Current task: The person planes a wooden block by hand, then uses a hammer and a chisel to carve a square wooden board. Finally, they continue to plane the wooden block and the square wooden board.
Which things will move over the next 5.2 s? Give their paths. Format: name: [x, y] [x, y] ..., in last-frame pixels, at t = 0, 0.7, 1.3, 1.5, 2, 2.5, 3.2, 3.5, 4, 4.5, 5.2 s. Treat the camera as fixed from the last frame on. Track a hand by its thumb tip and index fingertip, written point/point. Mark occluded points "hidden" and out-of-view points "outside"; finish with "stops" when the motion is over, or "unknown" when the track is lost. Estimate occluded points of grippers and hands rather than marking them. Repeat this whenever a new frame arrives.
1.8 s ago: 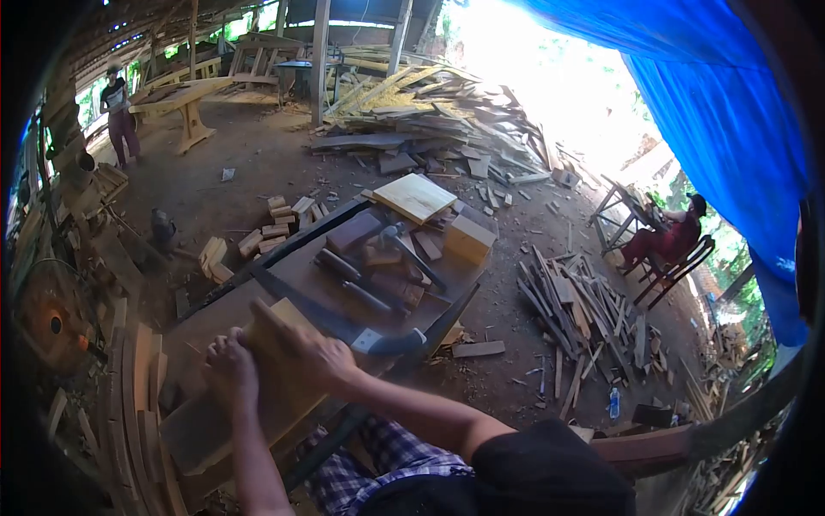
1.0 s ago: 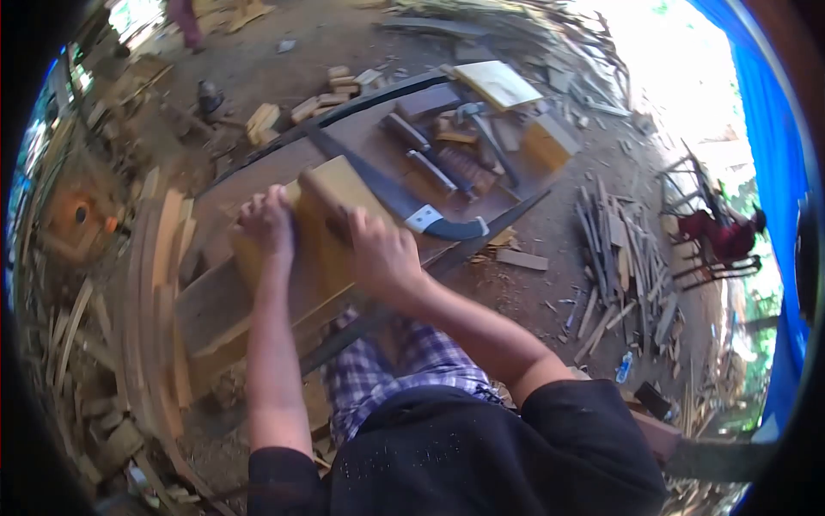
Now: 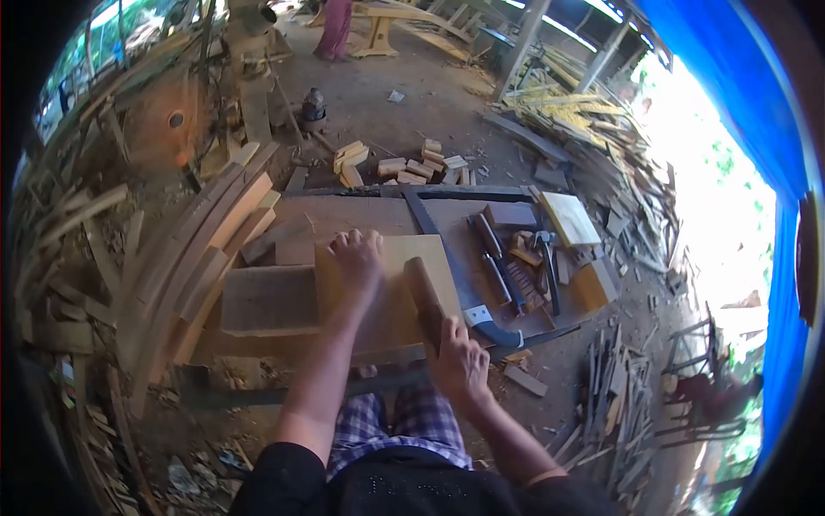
brown wooden sanding block: [427, 304] [423, 282] [424, 273] [407, 213] [428, 222] [438, 266] [493, 306] [435, 226] [447, 240] [457, 286] [441, 233]
left hand: [377, 239]/[374, 240] [374, 238]/[368, 239] [376, 240]/[370, 239] [373, 239]/[368, 240] [376, 240]/[369, 241] [378, 238]/[371, 240] [419, 238]/[406, 240] [410, 240]/[405, 237] [416, 234]/[407, 236] [408, 233]/[403, 235] [403, 238]/[402, 236]
right hand: [432, 348]/[451, 319] [426, 317]/[445, 294] [428, 310]/[449, 282] [410, 238]/[429, 214] [428, 248]/[446, 224] [441, 303]/[465, 275] [489, 339]/[512, 320] [435, 256]/[454, 232] [446, 273]/[467, 241] [458, 328]/[475, 290] [446, 266]/[457, 234]

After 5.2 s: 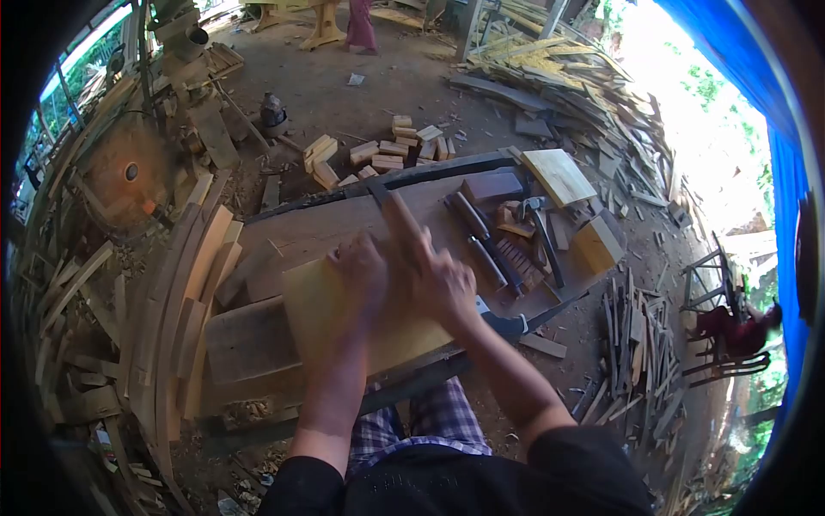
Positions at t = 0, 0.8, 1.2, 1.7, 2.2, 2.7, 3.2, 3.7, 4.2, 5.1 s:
square pale wooden board: [366, 310] [367, 308] [369, 311] [366, 309] [364, 304] [368, 316] [385, 312] [378, 315] [370, 321] [375, 304]
brown wooden sanding block: [407, 235] [414, 246] [398, 204] [397, 219] [538, 322] [539, 346] [535, 328] [509, 338] [446, 324] [339, 254]
left hand: [370, 246]/[370, 243] [368, 245]/[367, 240] [366, 243]/[366, 241] [367, 242]/[365, 240] [399, 241]/[369, 227] [400, 248]/[363, 253] [323, 321]/[323, 320] [348, 359]/[349, 349] [321, 388]/[319, 377] [319, 296]/[292, 274]
right hand: [420, 271]/[426, 231] [427, 283]/[432, 241] [405, 231]/[411, 198] [408, 253]/[415, 215] [535, 346]/[555, 319] [541, 375]/[554, 356] [530, 365]/[552, 333] [505, 373]/[529, 341] [449, 363]/[477, 321] [354, 290]/[345, 251]

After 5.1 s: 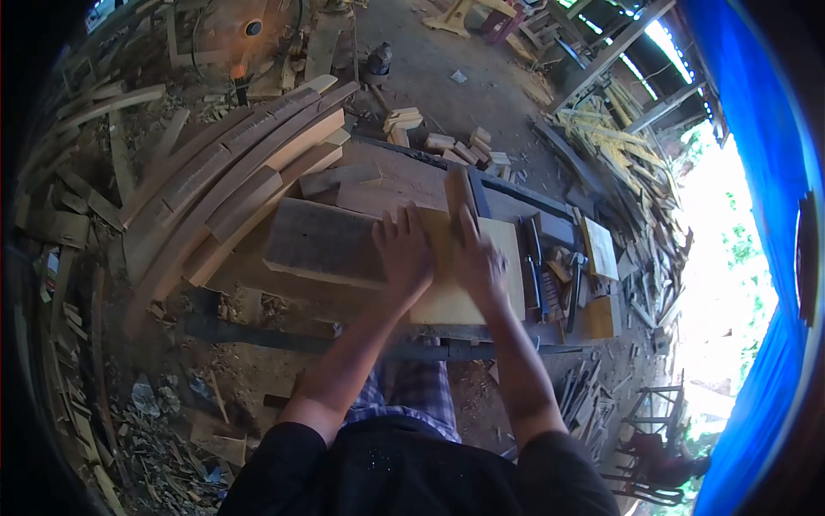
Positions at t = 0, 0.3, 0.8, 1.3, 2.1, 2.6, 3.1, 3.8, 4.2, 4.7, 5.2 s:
square pale wooden board: [462, 266] [468, 266] [468, 268] [468, 268] [468, 268] [469, 268] [474, 270] [476, 274] [469, 270] [467, 269] [461, 273]
brown wooden sanding block: [462, 210] [462, 225] [455, 227] [455, 245] [458, 201] [462, 178] [463, 177] [557, 335] [568, 359] [534, 295] [500, 202]
left hand: [422, 234]/[409, 203] [429, 234]/[413, 205] [424, 238]/[414, 207] [422, 239]/[414, 209] [426, 235]/[416, 203] [426, 235]/[418, 204] [428, 236]/[419, 207] [459, 239]/[437, 199] [546, 328]/[542, 302] [476, 225]/[470, 213] [466, 221]/[462, 217]
right hand: [456, 245]/[467, 211] [457, 261]/[467, 227] [452, 264]/[461, 229] [452, 285]/[460, 246] [453, 237]/[464, 200] [456, 210]/[469, 176] [460, 202]/[467, 171] [544, 359]/[564, 347] [559, 367]/[571, 365] [521, 331]/[546, 311] [493, 226]/[513, 214]

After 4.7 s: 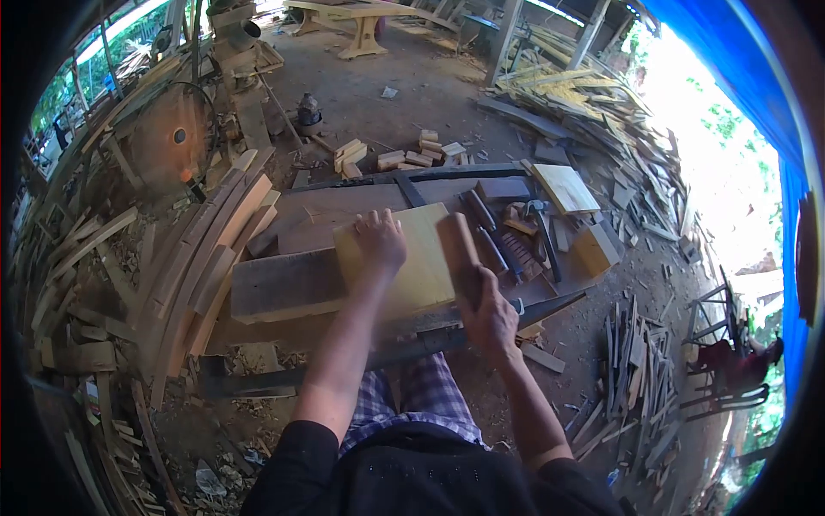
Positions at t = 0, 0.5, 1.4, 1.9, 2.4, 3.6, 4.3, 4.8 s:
square pale wooden board: [397, 262] [396, 267] [397, 259] [398, 262] [400, 261] [418, 278] [410, 269] [404, 264]
brown wooden sanding block: [462, 259] [408, 190] [433, 254] [404, 191] [426, 237] [445, 239] [452, 232] [458, 227]
left hand: [394, 219]/[384, 212] [386, 220]/[383, 218] [388, 223]/[385, 217] [391, 219]/[385, 218] [384, 217]/[385, 219] [433, 130]/[418, 125] [424, 239]/[409, 217] [411, 231]/[396, 214]
right hand: [462, 299]/[484, 269] [409, 214]/[426, 194] [432, 285]/[455, 249] [406, 214]/[422, 195] [432, 270]/[450, 252] [431, 264]/[449, 243] [320, 201]/[317, 176] [459, 254]/[479, 231]

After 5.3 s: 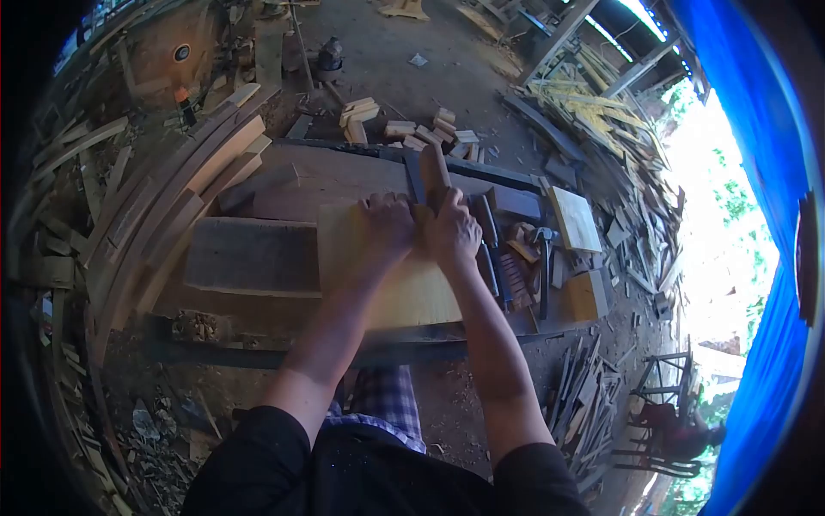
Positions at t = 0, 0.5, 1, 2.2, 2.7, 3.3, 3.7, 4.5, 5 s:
brown wooden sanding block: [437, 179] [436, 203] [442, 240] [503, 338] [451, 193] [459, 203] [486, 269] [452, 171] [457, 195]
left hand: [405, 210]/[403, 208] [407, 199]/[400, 209] [408, 200]/[399, 214] [419, 199]/[403, 209] [417, 201]/[403, 212] [417, 200]/[402, 209] [422, 198]/[403, 210] [420, 202]/[400, 212] [417, 206]/[397, 215]
right hand: [429, 211]/[457, 195] [431, 238]/[461, 214] [438, 279]/[469, 252] [495, 364]/[520, 349] [447, 225]/[474, 206] [455, 238]/[482, 218] [479, 304]/[505, 282] [446, 202]/[470, 190] [452, 226]/[476, 213]

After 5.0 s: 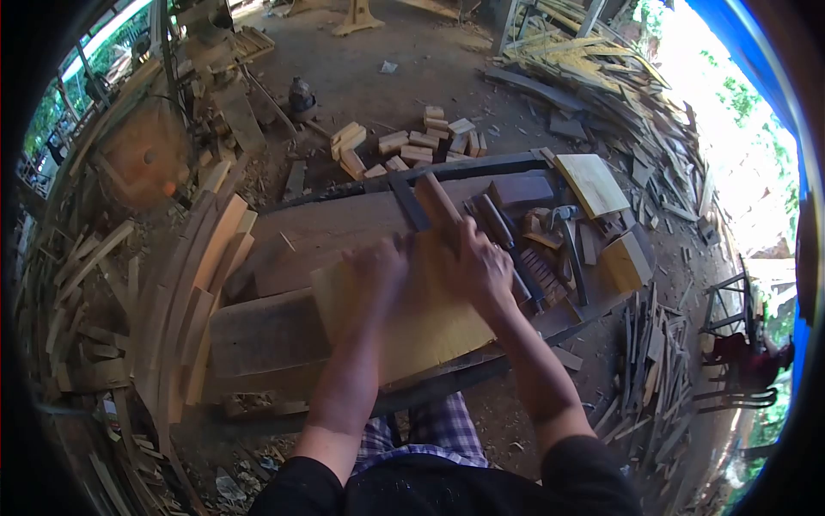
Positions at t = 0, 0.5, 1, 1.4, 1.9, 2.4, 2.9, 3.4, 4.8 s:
brown wooden sanding block: [442, 217] [474, 264] [480, 297] [453, 219] [443, 203] [434, 199] [469, 256] [490, 289] [540, 380]
left hand: [408, 239]/[393, 252] [412, 235]/[395, 245] [410, 234]/[395, 243] [407, 236]/[390, 244] [401, 234]/[386, 241] [406, 234]/[388, 241] [407, 235]/[392, 243] [411, 236]/[399, 247] [483, 282]/[451, 239]
right hand: [447, 252]/[470, 228] [477, 308]/[501, 278] [485, 336]/[508, 305] [459, 258]/[480, 234] [449, 241]/[469, 218] [436, 230]/[458, 210] [473, 296]/[496, 270] [492, 336]/[517, 306] [545, 394]/[542, 383]

